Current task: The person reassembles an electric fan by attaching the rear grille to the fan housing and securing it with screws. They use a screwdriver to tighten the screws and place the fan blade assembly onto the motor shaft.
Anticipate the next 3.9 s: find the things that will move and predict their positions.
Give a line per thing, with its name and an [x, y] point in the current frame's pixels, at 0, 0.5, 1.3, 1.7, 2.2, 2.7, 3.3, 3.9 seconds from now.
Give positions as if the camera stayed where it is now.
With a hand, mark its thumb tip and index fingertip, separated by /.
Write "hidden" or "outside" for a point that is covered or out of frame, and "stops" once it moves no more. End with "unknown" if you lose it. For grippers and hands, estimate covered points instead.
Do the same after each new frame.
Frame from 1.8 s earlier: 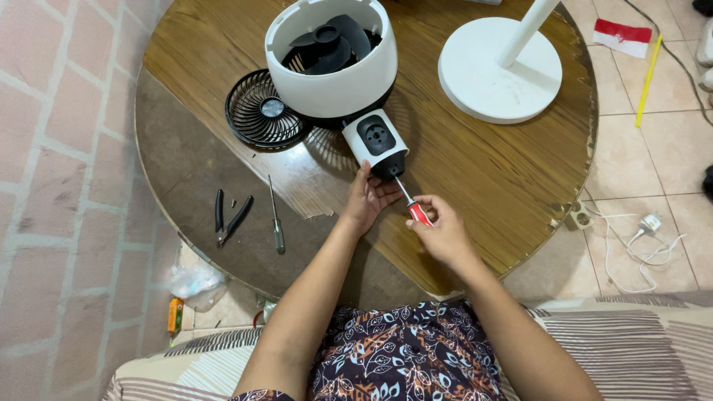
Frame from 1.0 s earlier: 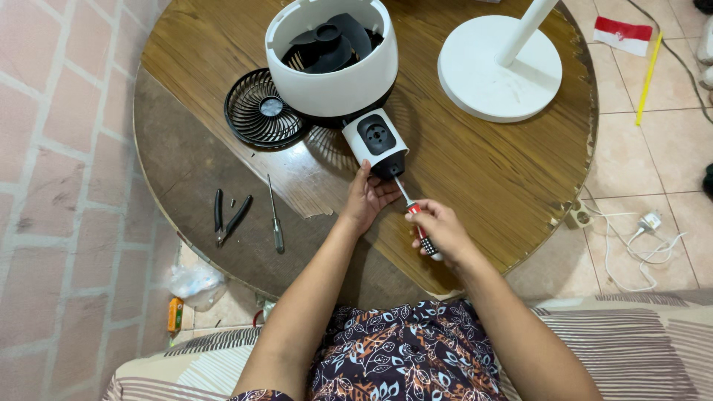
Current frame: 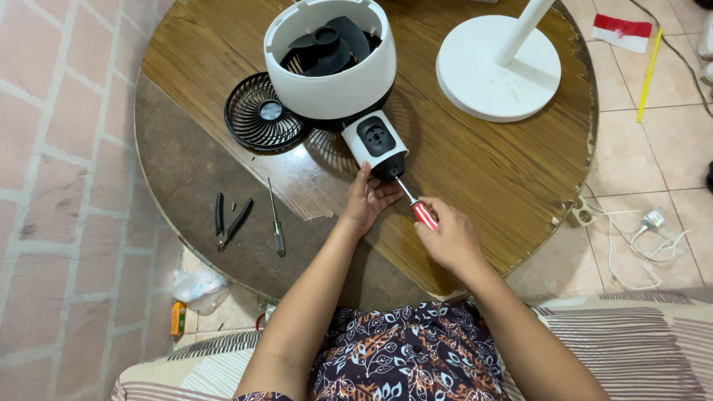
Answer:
right hand: [420, 224]/[424, 201] [425, 211]/[414, 206] [421, 220]/[426, 197] [423, 213]/[413, 200] [430, 209]/[413, 208] [417, 219]/[421, 196] stops

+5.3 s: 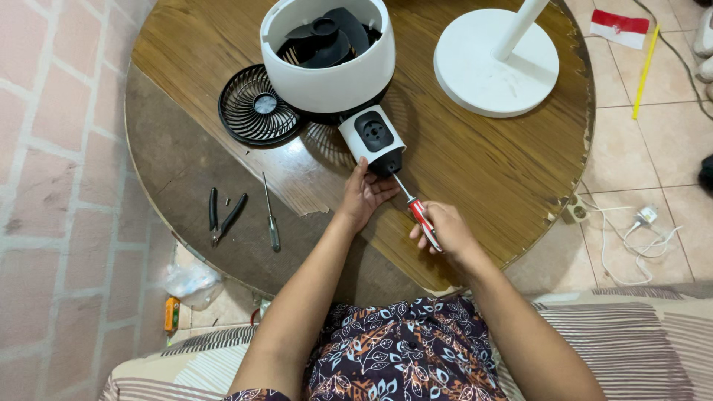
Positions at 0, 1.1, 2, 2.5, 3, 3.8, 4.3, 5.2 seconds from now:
right hand: [425, 209]/[410, 210] [413, 212]/[418, 192] [422, 211]/[415, 199] [428, 210]/[413, 204] [417, 214]/[419, 197] [421, 210]/[413, 198] [427, 209]/[417, 200] [423, 219]/[425, 194]

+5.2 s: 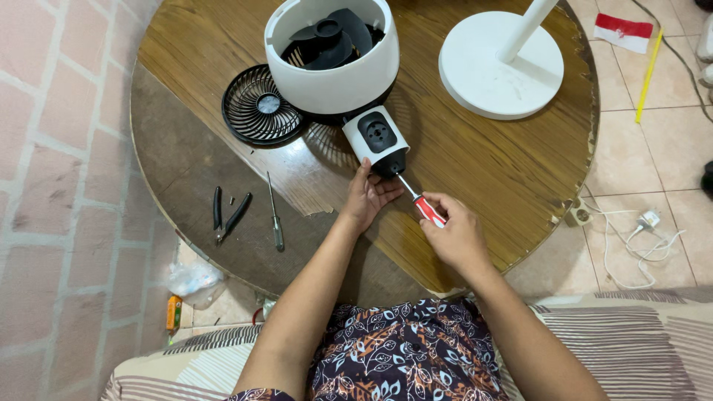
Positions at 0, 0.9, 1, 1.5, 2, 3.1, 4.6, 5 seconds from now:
right hand: [426, 221]/[428, 196] [430, 210]/[419, 211] [424, 211]/[420, 206] [431, 210]/[420, 204] [432, 211]/[425, 202] [420, 219]/[430, 195] [426, 211]/[416, 202] [417, 216]/[416, 203]

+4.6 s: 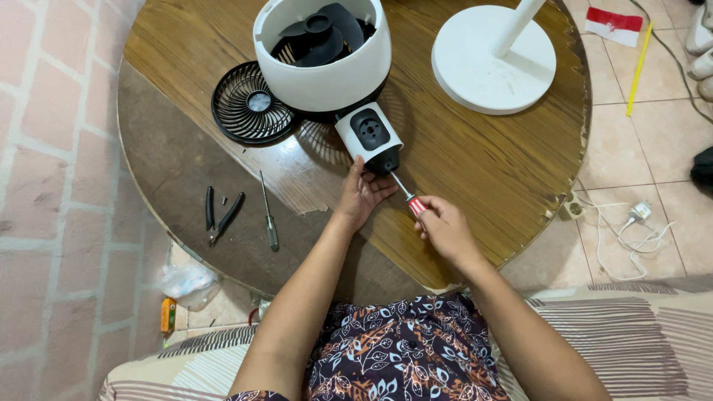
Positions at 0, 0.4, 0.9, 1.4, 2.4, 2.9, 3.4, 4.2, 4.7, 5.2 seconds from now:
red and white handled screwdriver: [416, 205] [414, 205] [417, 204] [416, 203] [415, 204] [417, 205] [415, 207] [413, 220] [407, 223] [407, 228]
small screw: hidden hidden hidden hidden hidden hidden hidden [370, 190] [363, 199] [359, 206]
left hand: [358, 157]/[382, 159] [356, 157]/[382, 159] [356, 157]/[382, 160] [355, 155]/[381, 160] [357, 156]/[381, 161] [356, 157]/[382, 161] [355, 155]/[382, 160] [347, 158]/[371, 163] [348, 158]/[366, 166] [347, 156]/[365, 164]
right hand: [421, 208]/[411, 199] [413, 214]/[411, 200] [419, 219]/[420, 193] [418, 215]/[419, 189] [420, 209]/[414, 203] [409, 216]/[419, 190] [414, 221]/[419, 197] [421, 237]/[418, 213] [414, 235]/[405, 214] [414, 240]/[407, 219]

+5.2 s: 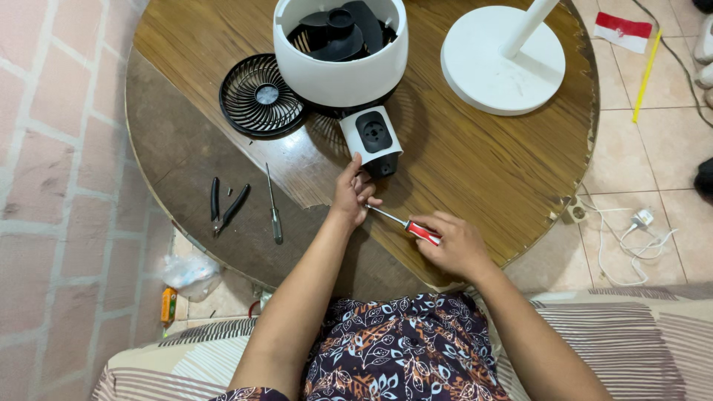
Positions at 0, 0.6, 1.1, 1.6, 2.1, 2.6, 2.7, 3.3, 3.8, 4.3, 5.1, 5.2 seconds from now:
white and black fan head: [344, 76] [343, 73] [342, 71] [338, 62] [335, 62] [331, 62] [329, 62] [327, 66] [331, 71] [364, 91] [380, 90] [385, 89]
red and white handled screwdriver: [413, 228] [424, 223] [407, 209] [396, 197] [393, 194] [392, 193] [392, 196] [391, 219] [400, 216] [407, 206] [444, 198] [459, 192]
small screw: [365, 205] [367, 205] [361, 198] [355, 190] [356, 190] [354, 189] [353, 190] hidden hidden hidden hidden hidden
left hand: [356, 154]/[373, 163] [354, 154]/[373, 164] [346, 145]/[362, 166] [333, 126]/[364, 146] [333, 126]/[364, 148] [324, 124]/[360, 144] [324, 126]/[361, 147] [320, 128]/[362, 146] [322, 137]/[353, 161] [359, 168]/[365, 176] [361, 166]/[337, 146] [378, 170]/[359, 149]
right hand: [420, 241]/[413, 220] [425, 236]/[423, 213] [406, 217]/[402, 188] [396, 196]/[388, 171] [392, 194]/[384, 168] [391, 202]/[384, 170] [391, 203]/[383, 171] [392, 230]/[376, 199] [400, 228]/[389, 198] [406, 214]/[402, 185] [443, 213]/[448, 193] [462, 210]/[465, 192]

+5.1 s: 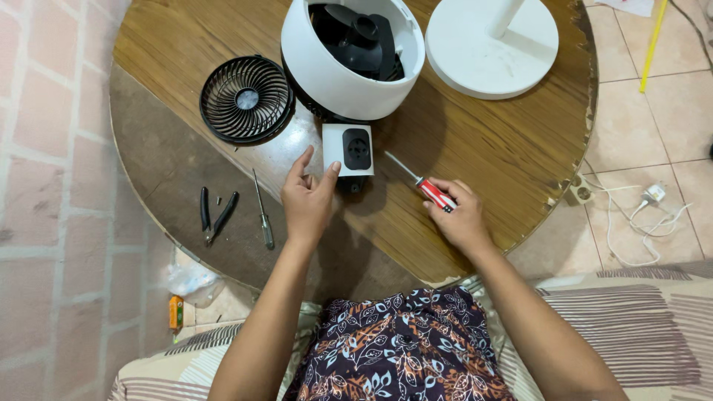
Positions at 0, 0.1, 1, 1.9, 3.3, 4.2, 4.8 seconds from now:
red and white handled screwdriver: [428, 188] [444, 181] [477, 148] [467, 137] stops
small screw: hidden hidden hidden [355, 232] [374, 223] [362, 220] [364, 214]
left hand: [336, 165]/[312, 145] [354, 168]/[334, 147] [438, 177]/[443, 188] [314, 198]/[338, 198] [339, 200]/[342, 207] [357, 214]/[353, 205] [358, 217]/[361, 211]
right hand: [428, 204]/[432, 183] [448, 199]/[450, 180] [473, 165]/[491, 145] [362, 233]/[363, 229] [375, 221]/[380, 222] [368, 221]/[367, 218] [369, 221]/[370, 220]

